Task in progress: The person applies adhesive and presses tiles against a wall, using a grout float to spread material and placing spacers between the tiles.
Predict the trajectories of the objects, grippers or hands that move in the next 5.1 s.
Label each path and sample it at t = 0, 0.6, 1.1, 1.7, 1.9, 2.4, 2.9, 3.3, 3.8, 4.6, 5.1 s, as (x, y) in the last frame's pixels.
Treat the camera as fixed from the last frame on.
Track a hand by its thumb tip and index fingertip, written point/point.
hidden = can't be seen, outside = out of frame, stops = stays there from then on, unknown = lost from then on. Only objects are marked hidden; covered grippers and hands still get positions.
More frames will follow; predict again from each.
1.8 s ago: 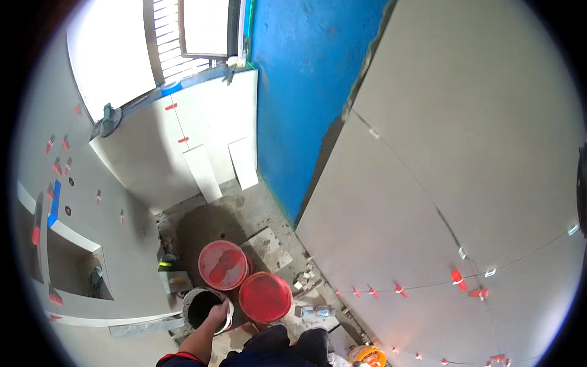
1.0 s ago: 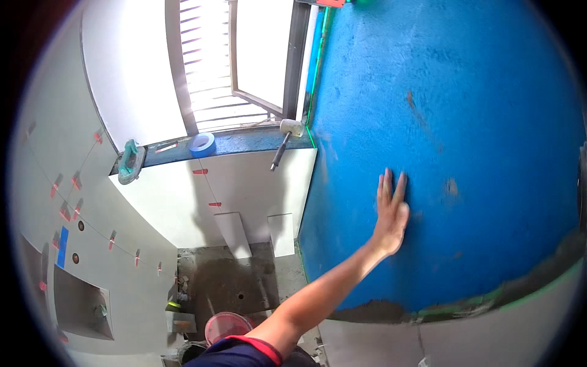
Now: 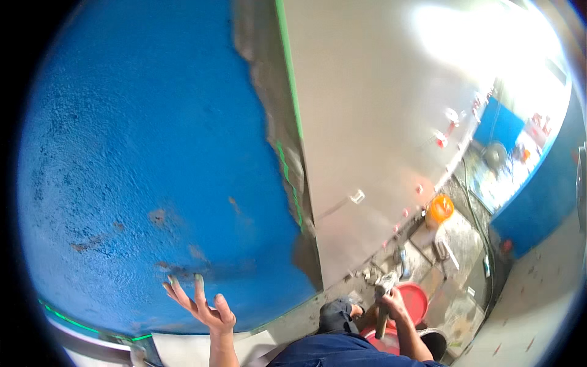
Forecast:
wooden-handled hammer: (383, 307) (397, 334) (313, 314) (278, 285) (280, 277) (265, 285) (269, 287) (271, 279) (276, 273) (364, 357) (349, 359)
left hand: (215, 295)/(191, 276) (241, 244)/(246, 219) (243, 135)/(271, 105) unknown
right hand: (381, 297)/(380, 293) (429, 326)/(411, 315) (267, 342)/(272, 328) (238, 315)/(243, 305) (231, 307)/(239, 297) (227, 315)/(229, 304) (232, 317)/(233, 306) (230, 311)/(230, 301) (233, 301)/(234, 290) (333, 364)/(343, 356) (332, 359)/(333, 348)

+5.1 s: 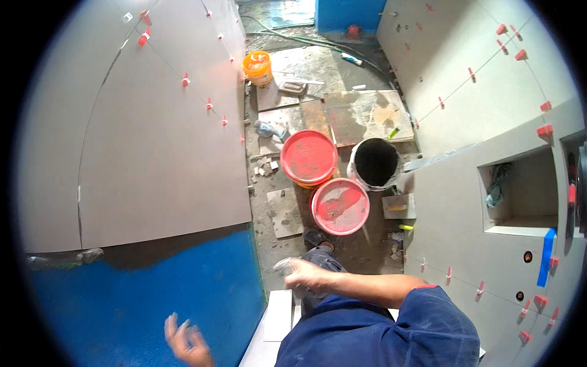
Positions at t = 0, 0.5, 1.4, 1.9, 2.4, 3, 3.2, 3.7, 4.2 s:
wooden-handled hammer: (288, 273) (305, 272) (321, 185) (327, 189) stops
steel trowel with yellow-green handle: (392, 136) (392, 136) (388, 149) (353, 159) (254, 189) (130, 286) (121, 296) (97, 316) (58, 309)
left hand: (198, 330)/(184, 322) (311, 287)/(303, 286) (330, 203)/(318, 198) (321, 246)/(314, 244) unknown
right hand: (287, 283)/(280, 270) (327, 252)/(328, 256) (399, 151)/(399, 151) (405, 204)/(402, 199) (295, 226)/(297, 222) (162, 268)/(176, 258) (140, 274)/(153, 266) (106, 296)/(119, 292) unknown

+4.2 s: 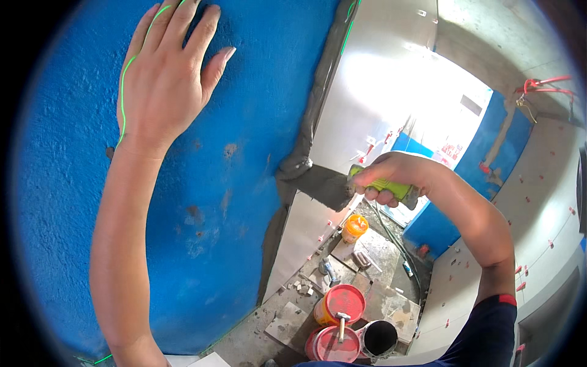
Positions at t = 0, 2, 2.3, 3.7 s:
steel trowel with yellow-green handle: (332, 186) (420, 324) (414, 293) (311, 98)
right hand: (357, 181)/(362, 193) (397, 349)/(396, 354) (391, 319)/(391, 320) (281, 98)/(273, 119)

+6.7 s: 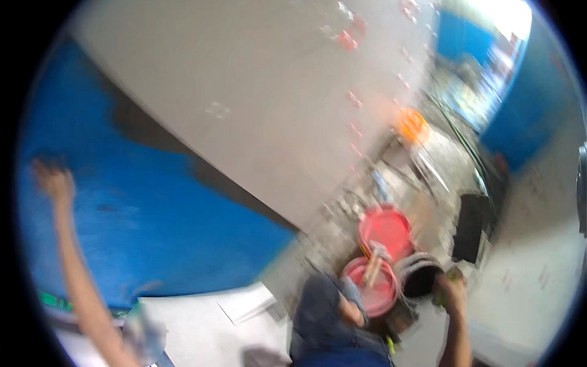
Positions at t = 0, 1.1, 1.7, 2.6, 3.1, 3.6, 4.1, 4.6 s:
steel trowel with yellow-green handle: (466, 239) (65, 78) hidden hidden hidden hidden hidden hidden
left hand: (60, 164)/(42, 157) (89, 182)/(69, 182) unknown
right hand: (440, 278)/(443, 277) (84, 86)/(92, 86) (70, 57)/(78, 57) unknown

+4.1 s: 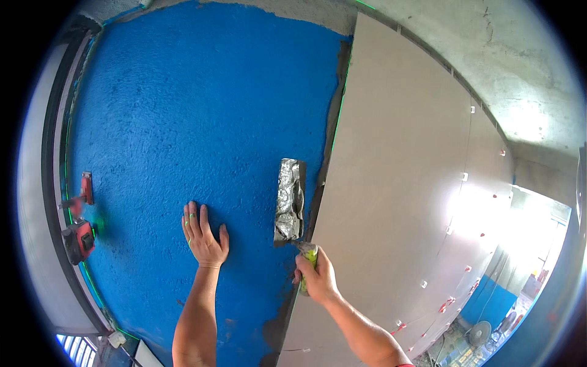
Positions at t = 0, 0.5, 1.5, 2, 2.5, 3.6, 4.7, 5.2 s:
steel trowel with yellow-green handle: (292, 211) (312, 179) (329, 84) (323, 40) (355, 36) (356, 42) (319, 109) (344, 128)
right hand: (299, 256)/(299, 255) (313, 230)/(313, 232) (330, 117)/(331, 127) (340, 61)/(334, 83) (375, 47)/(365, 61) (374, 51)/(367, 69) (334, 125)/(327, 139) (358, 141)/(352, 156)

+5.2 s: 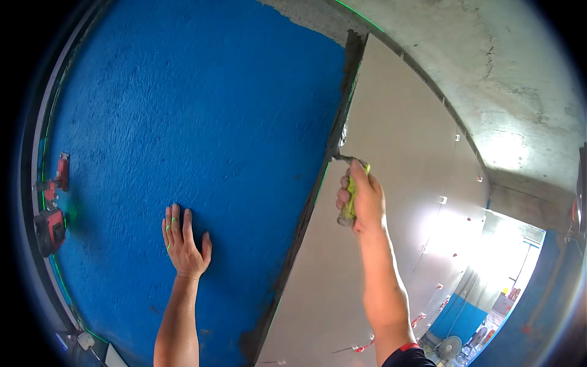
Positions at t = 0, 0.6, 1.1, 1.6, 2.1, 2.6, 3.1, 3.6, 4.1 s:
steel trowel with yellow-green handle: (345, 147) (386, 39) (364, 58) (344, 116) (316, 213) (357, 275) (384, 94) (383, 43) (349, 298)
right hand: (357, 162)/(348, 175) (392, 49)/(400, 60) (369, 56)/(381, 58) (352, 111)/(383, 116) (338, 228)/(371, 231) (414, 313)/(400, 317) (412, 103)/(401, 113) (412, 47)/(402, 53) (385, 333)/(365, 336)

